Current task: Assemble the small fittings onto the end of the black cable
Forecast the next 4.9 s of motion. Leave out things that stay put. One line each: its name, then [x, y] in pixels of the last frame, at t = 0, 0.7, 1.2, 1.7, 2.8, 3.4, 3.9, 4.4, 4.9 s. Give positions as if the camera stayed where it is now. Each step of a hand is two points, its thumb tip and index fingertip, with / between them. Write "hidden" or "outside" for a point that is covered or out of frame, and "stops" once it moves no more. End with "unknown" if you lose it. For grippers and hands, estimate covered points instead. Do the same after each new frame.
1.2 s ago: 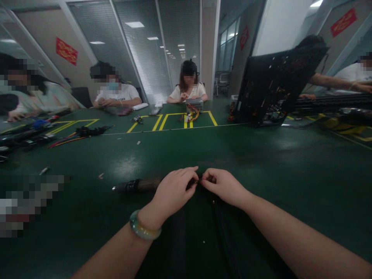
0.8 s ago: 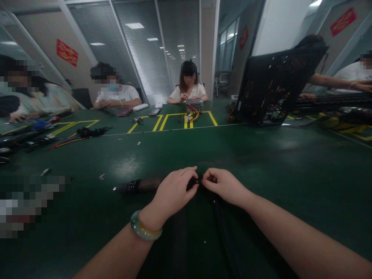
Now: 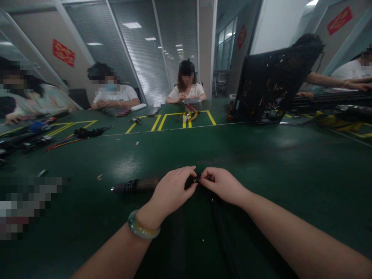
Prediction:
left hand: [195, 185]/[196, 177] [193, 183]/[196, 181] [193, 185]/[196, 180] [193, 184]/[195, 181] [193, 184]/[195, 182] [196, 187]/[196, 180] [198, 188]/[197, 179] [108, 163]/[94, 161] [102, 172]/[76, 162]

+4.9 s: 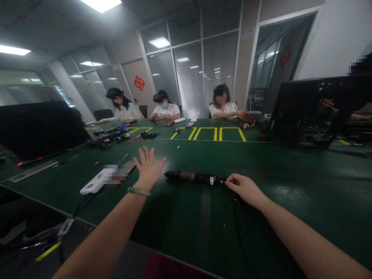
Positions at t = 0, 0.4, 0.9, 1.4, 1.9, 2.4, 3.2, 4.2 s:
left hand: [164, 160]/[153, 150] [224, 181]/[224, 171] [222, 183]/[221, 180] [220, 183]/[222, 181] stops

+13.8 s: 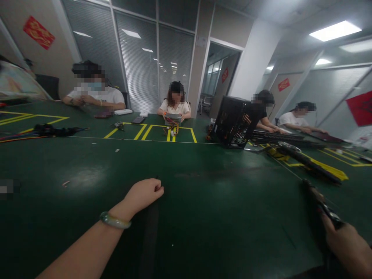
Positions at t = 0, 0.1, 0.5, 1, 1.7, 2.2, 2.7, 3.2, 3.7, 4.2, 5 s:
black and brown electric screwdriver with black cable: hidden [297, 200] [187, 208] [167, 192] [168, 186] [169, 186] [168, 186] [167, 185] [156, 196] [153, 195] [149, 209]
left hand: [163, 189]/[157, 195] [163, 189]/[156, 194] [145, 169]/[142, 178] [134, 165]/[139, 174] [150, 190]/[149, 180] [149, 190]/[151, 179] [151, 193]/[152, 181] [149, 191]/[149, 178] [158, 204]/[157, 191] [160, 206]/[157, 194] [156, 221]/[158, 202]

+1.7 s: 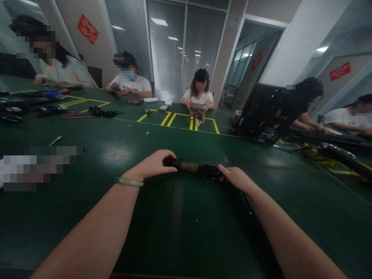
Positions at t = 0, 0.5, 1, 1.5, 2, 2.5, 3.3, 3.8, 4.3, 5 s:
black and brown electric screwdriver with black cable: [192, 168] [193, 169] [193, 169] [191, 167] [182, 174] [180, 174] [176, 184] [174, 184] [173, 181] [164, 176]
left hand: [177, 168]/[176, 160] [176, 169]/[177, 160] [178, 171]/[178, 162] [176, 170]/[175, 159] [185, 182]/[183, 171] [185, 184]/[183, 173] [183, 195]/[184, 180] [182, 195]/[183, 186] [180, 193]/[186, 171] [171, 187]/[174, 175]
right hand: [219, 165]/[222, 182] [224, 176]/[220, 174] [224, 176]/[220, 173] [222, 174]/[217, 171] [215, 189]/[206, 193] [215, 186]/[213, 184] [212, 191]/[215, 192] [209, 190]/[211, 190] [208, 187]/[208, 187] [197, 163]/[193, 161]

